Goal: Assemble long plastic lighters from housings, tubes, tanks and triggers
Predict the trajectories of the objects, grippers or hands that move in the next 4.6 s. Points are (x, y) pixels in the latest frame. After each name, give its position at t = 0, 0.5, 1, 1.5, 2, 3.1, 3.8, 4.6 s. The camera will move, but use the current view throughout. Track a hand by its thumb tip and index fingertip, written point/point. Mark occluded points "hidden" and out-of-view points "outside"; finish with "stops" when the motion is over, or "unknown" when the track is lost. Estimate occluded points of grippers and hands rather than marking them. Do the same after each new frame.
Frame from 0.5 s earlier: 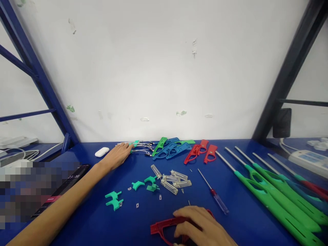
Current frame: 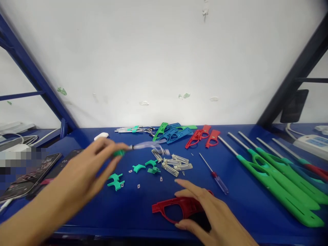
metal tube with green collar and wires: (120, 152) (129, 179) (140, 210) (139, 211) (140, 211) (142, 209) (142, 208) (144, 207)
right hand: (183, 222)/(177, 183) (185, 220)/(176, 182) (190, 216)/(173, 191) (194, 211)/(174, 199) (203, 202)/(184, 194) (195, 223)/(191, 218) (200, 209)/(191, 211) (195, 207)/(191, 212)

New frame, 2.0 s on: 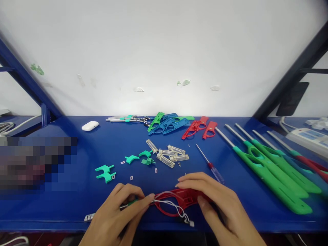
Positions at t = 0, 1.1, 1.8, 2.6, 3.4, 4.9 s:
green plastic trigger: (148, 161) (148, 161) (148, 161) (150, 160) (174, 208) (177, 205)
left hand: (141, 206)/(153, 195) (143, 206)/(154, 198) (142, 204)/(157, 196) (147, 162)/(147, 160) (152, 212)/(171, 202) (156, 199)/(177, 198)
right hand: (200, 194)/(180, 188) (192, 218)/(186, 210) (198, 203)/(187, 203) (191, 200)/(187, 204) (192, 199)/(189, 203) (189, 203)/(190, 209)

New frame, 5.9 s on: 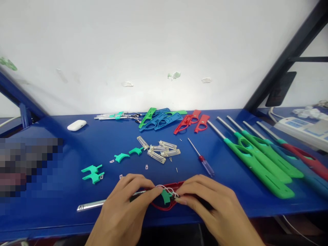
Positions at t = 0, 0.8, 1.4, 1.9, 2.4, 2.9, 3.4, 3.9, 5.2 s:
left hand: (144, 188)/(163, 191) (151, 188)/(162, 190) (152, 187)/(162, 189) (152, 187)/(163, 189) (146, 193)/(166, 190) (146, 188)/(165, 187) (143, 190)/(163, 191) stops
right hand: (178, 196)/(175, 201) (180, 193)/(177, 198) (181, 192)/(177, 197) (181, 193)/(176, 197) (181, 195)/(177, 200) (177, 194)/(175, 198) (178, 193)/(176, 197) (188, 184)/(174, 190) (191, 173)/(178, 180)

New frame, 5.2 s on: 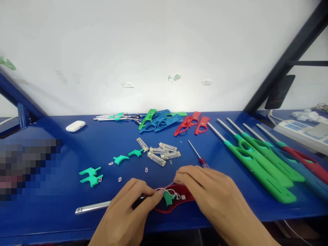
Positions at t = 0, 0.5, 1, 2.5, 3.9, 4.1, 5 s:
left hand: (141, 194)/(163, 194) (141, 194)/(164, 193) (147, 200)/(165, 191) (156, 201)/(167, 195) (156, 202)/(168, 195) (156, 201)/(169, 195) (148, 192)/(159, 192)
right hand: (192, 177)/(178, 184) (184, 202)/(181, 200) (183, 195)/(179, 202) (183, 197)/(180, 203) (184, 194)/(182, 208) (184, 201)/(180, 210) (178, 209)/(168, 197)

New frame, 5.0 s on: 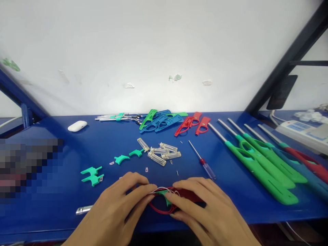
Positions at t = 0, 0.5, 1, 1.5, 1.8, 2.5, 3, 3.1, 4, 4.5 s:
small metal clip: (112, 163) (112, 163) (112, 163) (112, 163) (112, 163) (112, 163) (111, 163) (111, 162) (127, 158) (140, 154)
clear plastic fuel tank: (172, 155) (172, 155) (172, 155) (172, 155) (172, 155) (172, 155) (172, 155) (172, 155) (175, 156) (160, 160)
left hand: (148, 192)/(159, 192) (144, 193)/(160, 195) (147, 194)/(164, 190) (149, 192)/(164, 195) (149, 191)/(161, 196) (147, 186)/(158, 184) (122, 160)/(123, 156) (122, 160)/(123, 155) (143, 166)/(147, 172) (133, 160)/(140, 156)
right hand: (178, 209)/(168, 197) (177, 209)/(167, 194) (177, 210)/(167, 197) (176, 210)/(167, 198) (175, 208)/(166, 198) (175, 210)/(168, 195) (193, 186)/(184, 181) (192, 179)/(183, 176) (184, 153)/(179, 157) (160, 162)/(155, 165)

